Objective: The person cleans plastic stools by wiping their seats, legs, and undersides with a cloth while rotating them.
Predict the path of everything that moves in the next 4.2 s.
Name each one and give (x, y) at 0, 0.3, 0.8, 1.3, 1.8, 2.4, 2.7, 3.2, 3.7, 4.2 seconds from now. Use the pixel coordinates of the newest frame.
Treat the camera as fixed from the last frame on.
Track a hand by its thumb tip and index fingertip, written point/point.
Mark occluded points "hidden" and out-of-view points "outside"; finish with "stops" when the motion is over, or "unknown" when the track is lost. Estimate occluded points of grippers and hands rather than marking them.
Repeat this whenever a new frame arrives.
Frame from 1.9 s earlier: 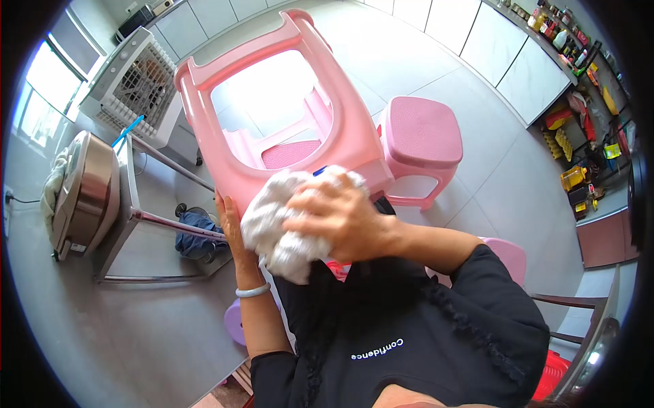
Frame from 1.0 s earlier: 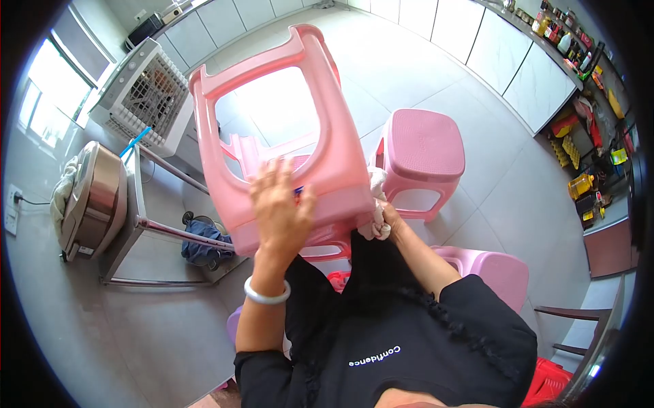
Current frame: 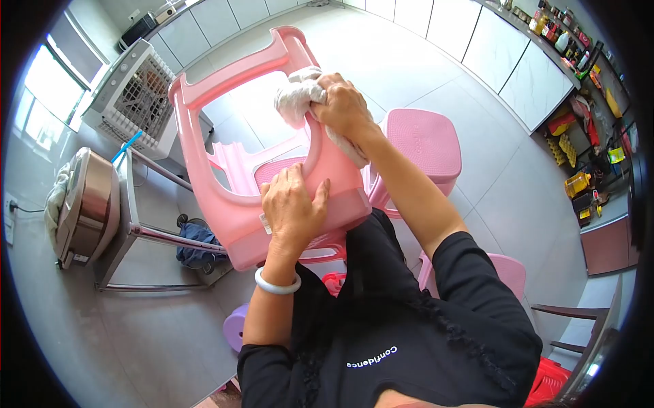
pink plastic stool: (271, 153) (263, 159) (276, 157) (295, 163) (256, 179) (258, 165) (259, 170) (253, 178) (265, 163) (271, 166)
white cleaning cloth: (305, 100) (351, 146) (370, 219) (414, 198) (380, 172) (205, 206) (189, 132) (188, 151) (276, 218) (279, 66)
left hand: (324, 184)/(300, 166) (310, 187)/(287, 173) (308, 196)/(292, 192) (226, 217)/(243, 222) (210, 237)/(222, 220) (222, 226)/(232, 213) (222, 224)/(247, 218) (212, 228)/(240, 224) (228, 228)/(230, 219) (242, 232)/(224, 221)
right hand: (316, 102)/(319, 89) (347, 148)/(340, 139) (365, 200)/(357, 189) (399, 177)/(393, 159) (370, 162)/(367, 138) (207, 234)/(191, 230) (165, 164)/(166, 159) (178, 186)/(171, 175) (284, 257)/(268, 250) (295, 55)/(284, 39)

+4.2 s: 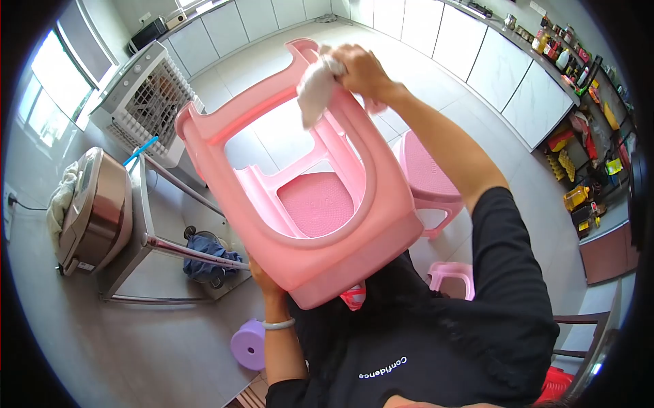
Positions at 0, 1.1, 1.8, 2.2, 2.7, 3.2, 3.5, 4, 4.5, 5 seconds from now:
pink plastic stool: (307, 184) (311, 180) (306, 182) (298, 181) (301, 171) (298, 170) (299, 174) (304, 183) (323, 186) (310, 191)
white cleaning cloth: (322, 84) (367, 245) (309, 152) (260, 89) (218, 121) (276, 229) (355, 222) (398, 139) (344, 163) (289, 258)
left hand: (275, 249)/(256, 237) (273, 242)/(255, 229) (257, 239)/(268, 230) (253, 237)/(273, 229) (254, 237)/(277, 231) (270, 243)/(262, 233) (257, 240)/(262, 226) (268, 248)/(253, 237) (292, 255)/(294, 254) (244, 254)/(271, 241)
right hand: (339, 74)/(328, 58) (373, 275)/(365, 259) (314, 146)/(290, 131) (265, 97)/(269, 72) (190, 155)/(192, 149) (278, 273)/(269, 269) (363, 255)/(348, 248) (399, 154)/(383, 152) (361, 197)/(346, 160) (302, 263)/(275, 226)

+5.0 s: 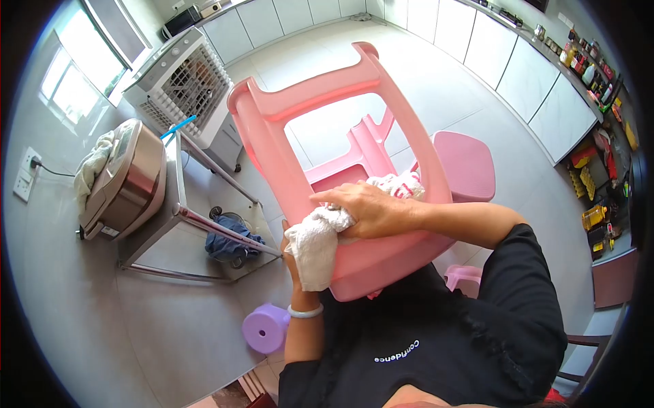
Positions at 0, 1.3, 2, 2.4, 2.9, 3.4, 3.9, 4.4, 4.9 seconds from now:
white cleaning cloth: (325, 230) (248, 156) (366, 43) (368, 75) (408, 225) (323, 255) (404, 168) (361, 102) (258, 135)
left hand: (279, 227)/(306, 216) (281, 220)/(296, 209) (280, 225)/(288, 213) (296, 229)/(292, 219) (285, 220)/(293, 209) (300, 222)/(318, 214) (288, 214)/(308, 205) (290, 212)/(313, 203) (289, 212)/(314, 205)
right hand: (336, 236)/(314, 199) (262, 149)/(246, 142) (375, 48)/(375, 31) (383, 95)/(377, 72) (429, 251)/(428, 227) (342, 283)/(321, 274) (417, 159)/(408, 143) (367, 102)/(354, 83) (264, 139)/(243, 125)

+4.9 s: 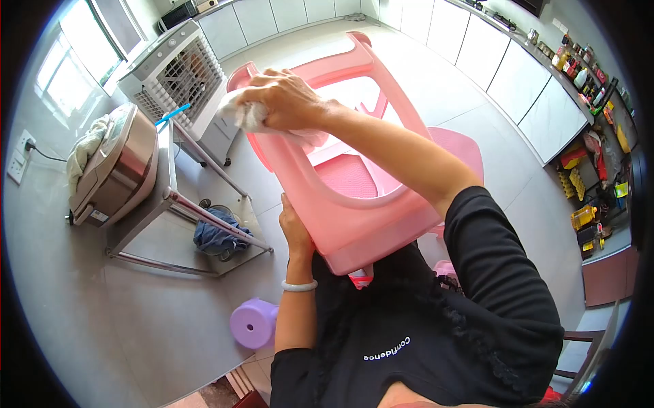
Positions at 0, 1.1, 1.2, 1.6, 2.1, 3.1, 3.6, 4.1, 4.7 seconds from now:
pink plastic stool: (342, 163) (337, 160) (337, 160) (338, 159) (343, 157) (342, 164) (341, 143) (337, 132) (339, 138)
white cleaning cloth: (253, 114) (423, 92) (400, 63) (377, 51) (398, 107) (431, 190) (435, 139) (381, 192) (417, 188)
left hand: (280, 193)/(304, 187) (287, 216)/(281, 208) (285, 216)/(280, 209) (285, 213)/(283, 212) (286, 207)/(286, 213) (289, 210)/(285, 204) (290, 177)/(292, 168) (285, 166)/(292, 158) (290, 155)/(297, 148)
right hand: (259, 118)/(239, 104) (426, 80)/(419, 66) (405, 50)/(398, 36) (388, 53)/(384, 45) (395, 107)/(392, 100) (422, 197)/(416, 189) (436, 148)/(431, 140) (363, 223)/(352, 215) (402, 189)/(416, 178)

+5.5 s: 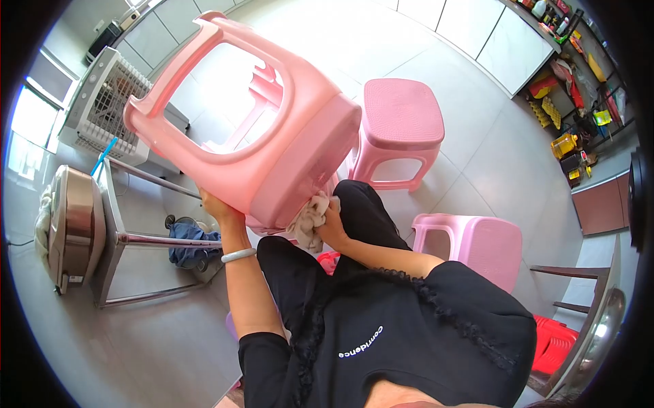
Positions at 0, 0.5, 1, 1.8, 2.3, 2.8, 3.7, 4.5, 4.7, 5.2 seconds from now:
pink plastic stool: (248, 128) (252, 125) (255, 124) (263, 145) (282, 158) (275, 148) stops
white cleaning cloth: (310, 217) (318, 226) (387, 150) (357, 141) (367, 147) (386, 213) (129, 101) (240, 170) (235, 152) (307, 229)
left hand: (203, 176)/(205, 161) (203, 165)/(213, 148) (211, 206)/(207, 189) (231, 232)/(241, 238) (235, 238)/(256, 240) (170, 205)/(170, 196) (150, 147)/(135, 137) (149, 153)/(135, 136) (148, 145)/(134, 137) (146, 148)/(156, 145)
right hand: (307, 220)/(310, 204) (318, 218)/(315, 212) (380, 160)/(370, 153) (363, 165)/(366, 160) (373, 174)/(376, 164) (391, 199)/(387, 184) (141, 131)/(142, 91) (237, 169)/(233, 160) (238, 137)/(240, 135) (331, 215)/(318, 203)

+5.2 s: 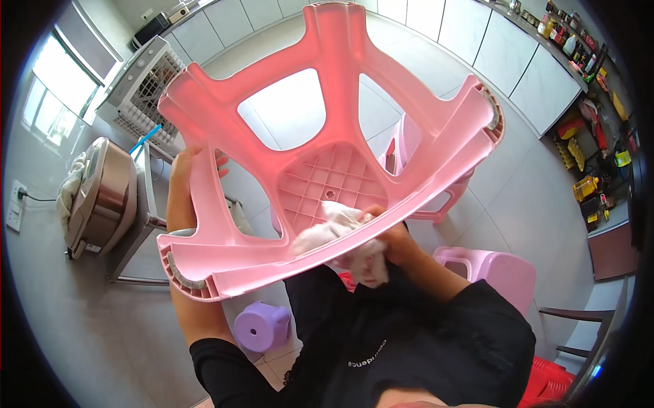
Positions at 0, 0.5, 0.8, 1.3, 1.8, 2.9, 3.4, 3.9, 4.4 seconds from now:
pink plastic stool: (325, 163) (319, 169) (300, 138) (335, 171) (322, 165) (333, 176) (320, 163) (316, 164) (311, 167)
white cleaning cloth: (347, 240) (388, 272) (383, 248) (374, 265) (352, 200) (315, 255) (298, 212) (306, 251) (355, 219)
left hand: (204, 140)/(211, 139) (180, 144)/(192, 134) (209, 174)/(197, 142) (260, 201)/(248, 172) (267, 230)/(264, 218) (278, 249)/(285, 243) (251, 220)/(255, 216) stops
right hand: (373, 229)/(360, 218) (414, 219)/(391, 209) (386, 204)/(377, 205) (372, 234)/(365, 239) (372, 163)/(359, 159) (319, 252)/(312, 241) (297, 230)/(290, 223) (310, 266)/(304, 259) (367, 219)/(361, 206)

